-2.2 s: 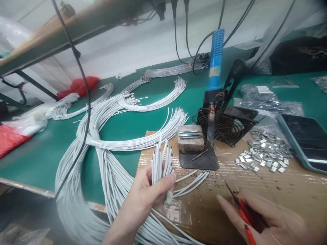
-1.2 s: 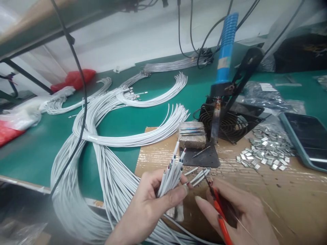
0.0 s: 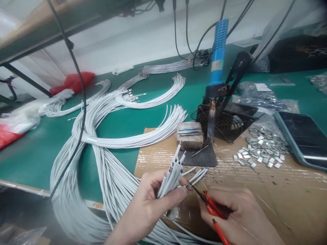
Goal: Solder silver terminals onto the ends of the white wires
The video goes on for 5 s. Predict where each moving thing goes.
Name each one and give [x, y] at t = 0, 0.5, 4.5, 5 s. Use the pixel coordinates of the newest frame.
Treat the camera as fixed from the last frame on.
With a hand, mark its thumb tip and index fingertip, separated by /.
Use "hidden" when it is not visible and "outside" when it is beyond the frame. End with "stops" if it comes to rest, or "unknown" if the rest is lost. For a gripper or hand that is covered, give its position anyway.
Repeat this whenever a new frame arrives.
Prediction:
red-handled scissors: [210, 206] hidden [230, 199] [233, 198]
bunch of white wires: [171, 181] [167, 165] [175, 173] [183, 185]
thin solder wire: [249, 232] hidden [255, 221] hidden
left hand: [190, 188]/[187, 190] [184, 170]/[184, 172] [191, 179]/[184, 188] [199, 195]/[188, 198]

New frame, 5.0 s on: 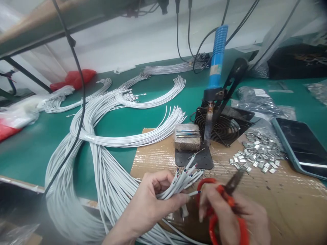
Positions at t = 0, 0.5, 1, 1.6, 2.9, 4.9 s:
red-handled scissors: [225, 201] [253, 199] [244, 205] [232, 195] [213, 214] [239, 203]
bunch of white wires: [177, 186] [175, 175] [172, 175] [173, 182] [172, 185] [179, 179]
thin solder wire: hidden hidden [264, 229] [260, 230] [253, 243] [272, 231]
left hand: [192, 196]/[181, 199] [189, 187]/[184, 185] [187, 179]/[177, 188] [192, 187]/[185, 197] [190, 190]/[190, 195] [187, 187]/[183, 194]
right hand: [208, 182]/[209, 213] [223, 188]/[223, 195] [211, 189]/[210, 191] [202, 180]/[213, 204] [205, 221]/[222, 233] [215, 189]/[220, 210]

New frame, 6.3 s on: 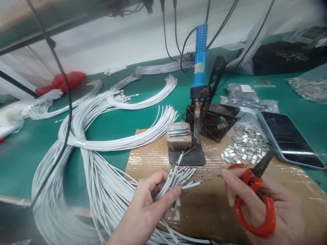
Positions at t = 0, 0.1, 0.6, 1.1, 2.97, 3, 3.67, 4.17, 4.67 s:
red-handled scissors: [251, 187] [244, 195] [226, 207] [226, 210] [244, 212] [244, 212] [212, 214] [214, 215] [217, 212]
bunch of white wires: [174, 182] [173, 181] [174, 183] [174, 183] [169, 178] [169, 179] [172, 193] [173, 197] [174, 195]
thin solder wire: [269, 213] [269, 213] [268, 233] [269, 236] hidden hidden [249, 235] [255, 238] [258, 239]
left hand: [183, 184]/[177, 197] [183, 184]/[178, 196] [185, 188]/[187, 189] [184, 188]/[190, 184] [178, 182]/[179, 182] [179, 183]/[180, 182] [186, 199]/[187, 190] [187, 203]/[188, 191] [188, 203]/[190, 194]
right hand: [218, 175]/[221, 184] [218, 181]/[226, 191] [213, 196]/[240, 221] [215, 200]/[242, 223] unknown

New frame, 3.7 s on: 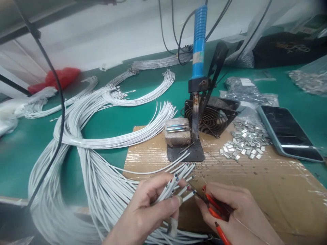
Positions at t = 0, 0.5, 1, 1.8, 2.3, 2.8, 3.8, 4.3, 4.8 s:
red-handled scissors: [211, 209] [213, 210] [216, 207] hidden hidden hidden [225, 196] [229, 197] [233, 199]
bunch of white wires: [171, 190] [171, 194] [173, 192] [164, 174] [161, 170] [164, 170] [165, 170] [162, 168] [169, 177]
thin solder wire: [248, 229] [254, 232] [257, 233] hidden hidden hidden [255, 218] [260, 221] [266, 224]
left hand: [185, 196]/[186, 187] [186, 200]/[187, 188] [187, 200]/[189, 190] [175, 180]/[172, 185] [168, 178]/[168, 183] [171, 178]/[170, 184] [171, 176]/[180, 170] [169, 171]/[170, 168] [178, 179]/[173, 185]
right hand: [205, 202]/[223, 216] [206, 206]/[225, 222] [207, 201]/[232, 219] unknown

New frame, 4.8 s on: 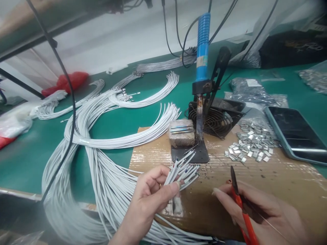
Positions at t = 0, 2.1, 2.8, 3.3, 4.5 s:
red-handled scissors: [239, 201] [259, 204] [257, 193] hidden [217, 213]
bunch of white wires: [174, 177] [180, 178] [177, 192] [175, 190] [176, 194]
thin solder wire: [273, 227] [281, 223] hidden hidden outside
left hand: [183, 179]/[177, 185] [185, 177]/[186, 190] [195, 191]/[187, 199] [187, 182]/[194, 183] [196, 191]/[194, 194]
right hand: [217, 194]/[219, 202] [223, 190]/[232, 203] [217, 178]/[221, 184] unknown

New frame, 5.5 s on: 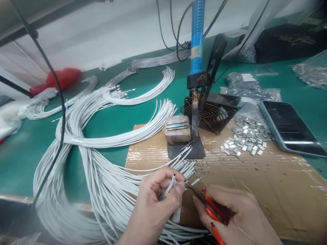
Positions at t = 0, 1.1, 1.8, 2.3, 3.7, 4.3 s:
red-handled scissors: [208, 206] [253, 201] [220, 203] [217, 195] [212, 208] [214, 209]
bunch of white wires: [170, 187] [167, 188] [168, 192] [176, 197] [171, 190] [170, 192]
thin solder wire: [248, 235] [288, 231] [256, 225] [251, 222] [254, 228] [260, 229]
left hand: [192, 181]/[185, 187] [190, 176]/[184, 186] [189, 184]/[186, 195] [196, 195]/[185, 207] [190, 186]/[190, 194] [194, 192]/[190, 196]
right hand: [200, 202]/[218, 224] [226, 188]/[244, 209] [199, 191]/[214, 211] [199, 176]/[206, 204] [200, 197]/[223, 218] [208, 207]/[230, 219]

